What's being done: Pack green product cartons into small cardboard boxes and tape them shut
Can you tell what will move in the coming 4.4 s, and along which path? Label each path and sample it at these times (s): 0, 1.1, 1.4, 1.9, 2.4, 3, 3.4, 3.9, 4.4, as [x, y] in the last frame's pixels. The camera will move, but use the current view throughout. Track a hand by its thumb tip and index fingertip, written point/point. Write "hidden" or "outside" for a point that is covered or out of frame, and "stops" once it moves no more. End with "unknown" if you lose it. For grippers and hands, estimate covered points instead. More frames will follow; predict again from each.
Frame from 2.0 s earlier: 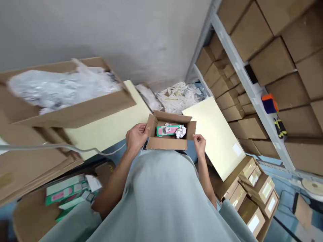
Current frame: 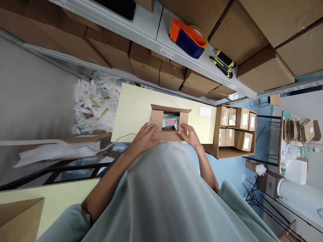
orange and blue tape dispenser: [188, 39] [188, 39] [188, 39] [188, 39] [183, 37] [184, 70] [175, 113] [171, 125] [177, 131]
left hand: [160, 139]/[159, 128] [154, 120]/[156, 120] [153, 119]/[154, 119] [152, 117]/[156, 116] [177, 49]/[183, 46] [173, 96]/[175, 91] [168, 125]/[168, 121] [157, 122]/[155, 110] [171, 127]/[168, 127]
right hand: [180, 132]/[181, 125] [187, 124]/[184, 119] [186, 121]/[183, 121] [186, 119]/[183, 121] [189, 48]/[191, 38] [180, 78]/[181, 74] [170, 122]/[171, 113] [169, 133]/[169, 124] [175, 142]/[178, 134]

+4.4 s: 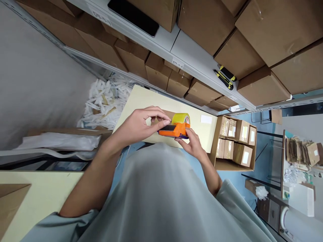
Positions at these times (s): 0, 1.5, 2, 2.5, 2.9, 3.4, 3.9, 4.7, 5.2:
orange and blue tape dispenser: [176, 127] [172, 121] [172, 121] [173, 122] [195, 126] [201, 129] [197, 129] [201, 52] [196, 54]
left hand: [171, 121]/[168, 122] [148, 119]/[148, 120] [153, 121]/[149, 117] [155, 118]/[155, 118] [156, 118]/[154, 118] [154, 118]/[154, 118] [154, 118]/[152, 117] [201, 77]/[210, 65] [169, 100]/[171, 94]
right hand: [173, 140]/[176, 133] [169, 123]/[176, 124] [169, 123]/[176, 125] [170, 125]/[180, 126] [194, 131]/[198, 132] [199, 133]/[203, 132] [193, 131]/[193, 132] [203, 68]/[204, 64] [195, 69]/[202, 58]

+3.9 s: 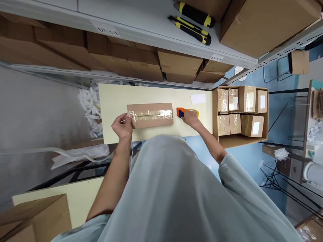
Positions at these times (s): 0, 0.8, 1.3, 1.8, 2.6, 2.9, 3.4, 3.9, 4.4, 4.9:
small cardboard box: [150, 115] [145, 117] [145, 117] [150, 114] [150, 112] [141, 99] [137, 110] [132, 107] stops
orange and blue tape dispenser: [186, 114] outside outside outside outside outside outside outside [137, 75] [158, 126]
left hand: [130, 115]/[127, 115] [137, 34]/outside [126, 90]/[125, 80] [144, 116]/[130, 112] [127, 114]/[128, 109] [115, 115]/[116, 108] [115, 114]/[105, 101] [76, 18]/outside [138, 120]/[136, 111] [157, 142]/[159, 136]
right hand: [181, 118]/[183, 118] [134, 12]/[137, 3] [132, 22]/outside [155, 116]/[174, 108] [167, 109]/[172, 110] [158, 116]/[163, 114] [152, 110]/[163, 102] [124, 0]/outside [137, 84]/[137, 78] [156, 132]/[152, 131]

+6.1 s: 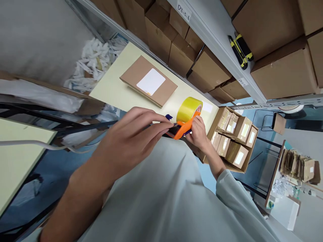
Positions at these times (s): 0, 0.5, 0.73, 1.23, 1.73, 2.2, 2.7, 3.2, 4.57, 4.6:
small cardboard box: [149, 81] [149, 81] [149, 81] [149, 81] [149, 81] [149, 81] [145, 78] [154, 79] [159, 92] [160, 92]
orange and blue tape dispenser: [185, 118] [180, 123] [180, 123] [179, 123] [179, 115] [178, 114] [180, 115] [166, 117] [162, 112] [161, 113]
left hand: [163, 127]/[176, 129] [156, 133]/[171, 132] [148, 138]/[177, 138] [143, 121]/[145, 124] [150, 104]/[150, 106] [149, 98]/[147, 98] [165, 95]/[159, 90] [158, 99]/[154, 94] [151, 90]/[146, 79] [155, 90]/[149, 79]
right hand: [183, 128]/[180, 125] [179, 133]/[177, 131] [180, 134]/[177, 130] [178, 134]/[182, 131] [176, 121]/[180, 119] [175, 120]/[180, 116] [175, 120]/[178, 119] [163, 123]/[166, 121] [166, 117]/[163, 116] [165, 118]/[162, 116]

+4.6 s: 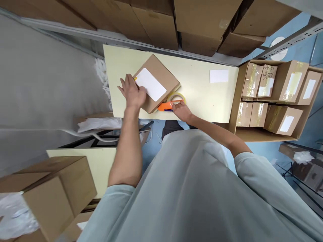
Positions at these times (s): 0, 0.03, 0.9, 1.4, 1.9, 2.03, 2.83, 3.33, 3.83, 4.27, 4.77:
small cardboard box: [154, 83] [156, 83] [151, 84] [148, 86] [147, 94] [148, 94] [146, 93] [142, 92] stops
orange and blue tape dispenser: [171, 104] [170, 104] [201, 110] [193, 95] [188, 110] [200, 101] [187, 87] [179, 43] outside outside outside
left hand: [147, 85]/[136, 75] [150, 83]/[138, 73] [179, 74]/[175, 75] [179, 94]/[175, 86] [178, 108]/[174, 100] [179, 108]/[175, 101] [172, 103]/[174, 96] [173, 87]/[170, 70] outside [175, 58]/[174, 52] [193, 110]/[194, 111]
right hand: [177, 107]/[174, 106] [175, 109]/[172, 107] [200, 116]/[198, 116] [196, 100]/[194, 99] [195, 110]/[189, 111] [202, 102]/[198, 104] [184, 93]/[186, 93] [175, 52]/[184, 40] outside outside [190, 81]/[187, 79]

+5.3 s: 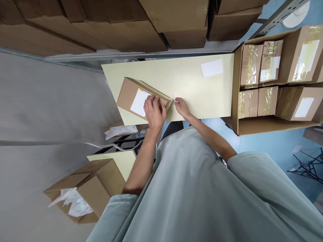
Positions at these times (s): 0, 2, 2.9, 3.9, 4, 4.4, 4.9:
small cardboard box: [144, 101] [159, 94] [164, 84] [162, 88] stops
white paper label: [212, 68] [212, 68] [212, 68] [212, 68] [212, 68] [212, 66] [198, 67]
left hand: [164, 105]/[159, 96] [143, 93]/[140, 87] [143, 102]/[148, 99] unknown
right hand: [175, 101]/[173, 98] [166, 94]/[178, 99] [183, 100]/[184, 95] [217, 72]/[216, 73] [218, 72]/[216, 73] [220, 69]/[216, 71] [202, 75]/[201, 66]

